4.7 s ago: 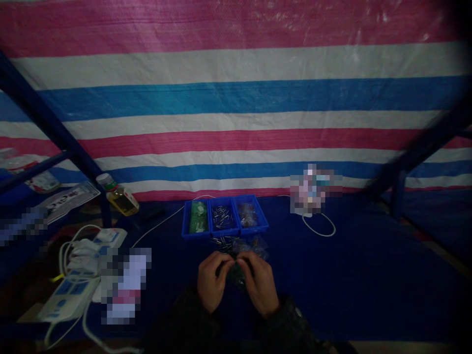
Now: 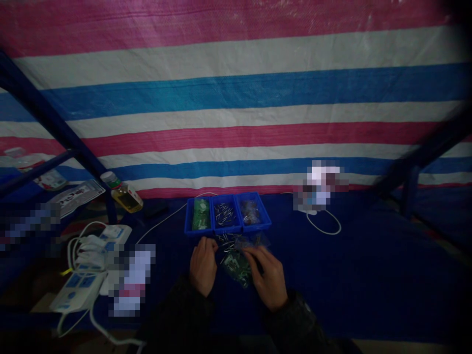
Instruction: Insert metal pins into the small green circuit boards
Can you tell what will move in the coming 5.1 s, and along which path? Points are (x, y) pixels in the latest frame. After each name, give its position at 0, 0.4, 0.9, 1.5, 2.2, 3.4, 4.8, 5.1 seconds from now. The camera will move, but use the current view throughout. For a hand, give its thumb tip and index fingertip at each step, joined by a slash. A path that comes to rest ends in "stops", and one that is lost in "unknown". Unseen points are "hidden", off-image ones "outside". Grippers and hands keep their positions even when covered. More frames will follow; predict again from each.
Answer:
small green circuit board: (243, 250) (236, 256) (235, 259) (233, 262) stops
thin metal pin: (217, 245) (227, 255) (233, 259) (232, 261) (232, 262) (234, 264) (232, 258) (234, 264)
left hand: (212, 248)/(218, 251) (223, 256)/(229, 264) (234, 262)/(235, 272) (232, 261)/(233, 273) (231, 262)/(232, 275) (233, 264)/(233, 276) (230, 258)/(233, 266) (234, 265)/(236, 270)
right hand: (249, 255)/(241, 250) (244, 259)/(236, 259) (242, 263)/(234, 265) (239, 264)/(233, 266) (239, 264)/(233, 267) (240, 263)/(237, 273) (246, 261)/(238, 262) (241, 263)/(238, 271)

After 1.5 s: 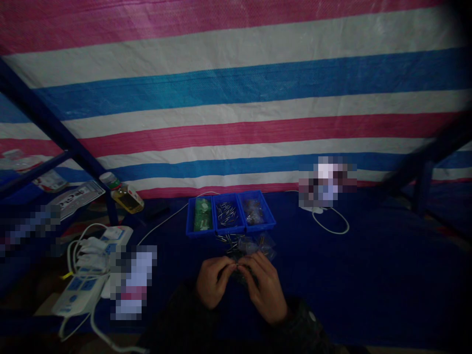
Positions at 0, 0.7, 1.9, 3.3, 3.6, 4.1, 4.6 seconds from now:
small green circuit board: (237, 265) (237, 264) (239, 267) (241, 262) (240, 266) (239, 261) (260, 250)
thin metal pin: (235, 264) (235, 264) (237, 266) (235, 260) (238, 267) (236, 260) (225, 221)
left hand: (235, 263)/(236, 276) (234, 264)/(236, 277) (236, 266)/(236, 278) (233, 261)/(236, 268) (238, 267)/(240, 273) (234, 261)/(237, 265) (226, 226)/(224, 219)
right hand: (243, 266)/(237, 269) (242, 266)/(236, 269) (244, 266)/(240, 276) (250, 264)/(242, 264) (244, 265)/(242, 274) (247, 264)/(240, 267) (264, 253)/(259, 252)

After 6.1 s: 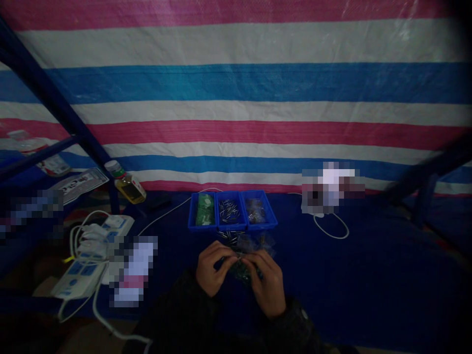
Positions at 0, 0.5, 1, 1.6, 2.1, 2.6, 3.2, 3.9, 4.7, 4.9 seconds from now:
right hand: (248, 260)/(242, 264) (248, 264)/(241, 267) (244, 264)/(238, 261) (252, 265)/(239, 255) (248, 264)/(239, 261) (250, 262)/(244, 261) (247, 262)/(242, 263) (254, 262)/(247, 256) (249, 263)/(244, 262) (249, 264)/(246, 261)

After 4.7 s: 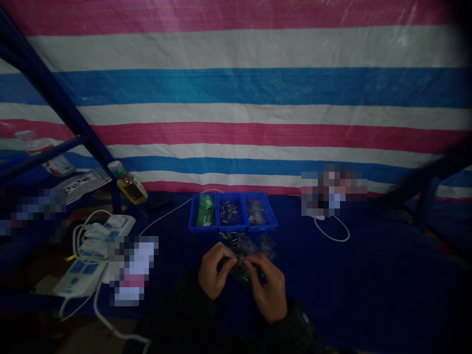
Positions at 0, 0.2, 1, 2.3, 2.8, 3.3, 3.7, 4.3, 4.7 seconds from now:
small green circuit board: hidden hidden hidden hidden hidden hidden (242, 266) (237, 251) (235, 254)
thin metal pin: hidden hidden hidden (224, 242) (224, 258) (222, 253) (222, 250) (232, 246) (233, 251)
left hand: (236, 258)/(236, 265) (234, 258)/(232, 258) (228, 252)/(230, 253) (223, 245)/(225, 243) (223, 259)/(222, 259) (218, 254)/(219, 258) (219, 251)/(221, 254) (228, 249)/(233, 249) (231, 252)/(233, 252)
right hand: (249, 264)/(245, 262) (250, 264)/(246, 261) (271, 259)/(262, 247) unknown

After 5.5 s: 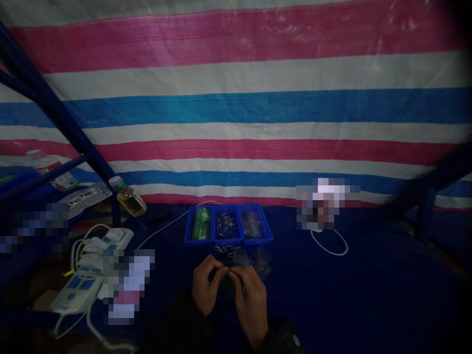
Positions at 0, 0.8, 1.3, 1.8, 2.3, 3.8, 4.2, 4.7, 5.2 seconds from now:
small green circuit board: (229, 269) (231, 271) (233, 276) (232, 275) (233, 277) stops
thin metal pin: (227, 268) (230, 270) (230, 275) (230, 273) (231, 276) stops
left hand: (226, 266)/(226, 276) (230, 269)/(231, 277) (228, 272)/(228, 280) (228, 271)/(228, 283) (227, 274)/(226, 289) (231, 275)/(232, 280) (230, 275)/(232, 283) (228, 272)/(224, 294) (230, 276)/(232, 283)
right hand: (235, 275)/(228, 275) (238, 278)/(232, 278) (238, 281)/(232, 282) stops

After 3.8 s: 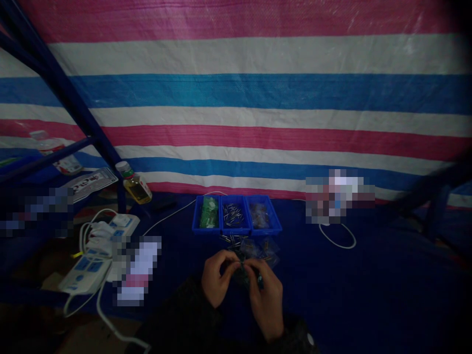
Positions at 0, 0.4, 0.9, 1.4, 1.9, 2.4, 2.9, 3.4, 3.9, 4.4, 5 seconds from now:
small green circuit board: (243, 264) (241, 264) (240, 264) (242, 265) (242, 265) (251, 263) (246, 263) (256, 258) (256, 261) stops
thin metal pin: (240, 263) (240, 263) (237, 262) (240, 264) (241, 264) (241, 264) (238, 259) (237, 251) hidden hidden hidden
left hand: (240, 261)/(240, 266) (239, 261)/(241, 269) (236, 259)/(232, 280) (239, 262)/(241, 270) (239, 262)/(241, 269) (239, 262)/(240, 270) (236, 258)/(238, 268) (235, 253)/(238, 256) (227, 236)/(231, 232) (226, 251)/(229, 253) (225, 247)/(227, 252)
right hand: (249, 267)/(243, 266) (248, 268)/(240, 269) (248, 271)/(240, 270) (247, 269)/(240, 268) (247, 268)/(241, 268) (253, 265)/(248, 273) (251, 267)/(247, 267) (261, 263)/(256, 260) (261, 264)/(254, 264) (259, 263)/(253, 264) (257, 263)/(251, 264)

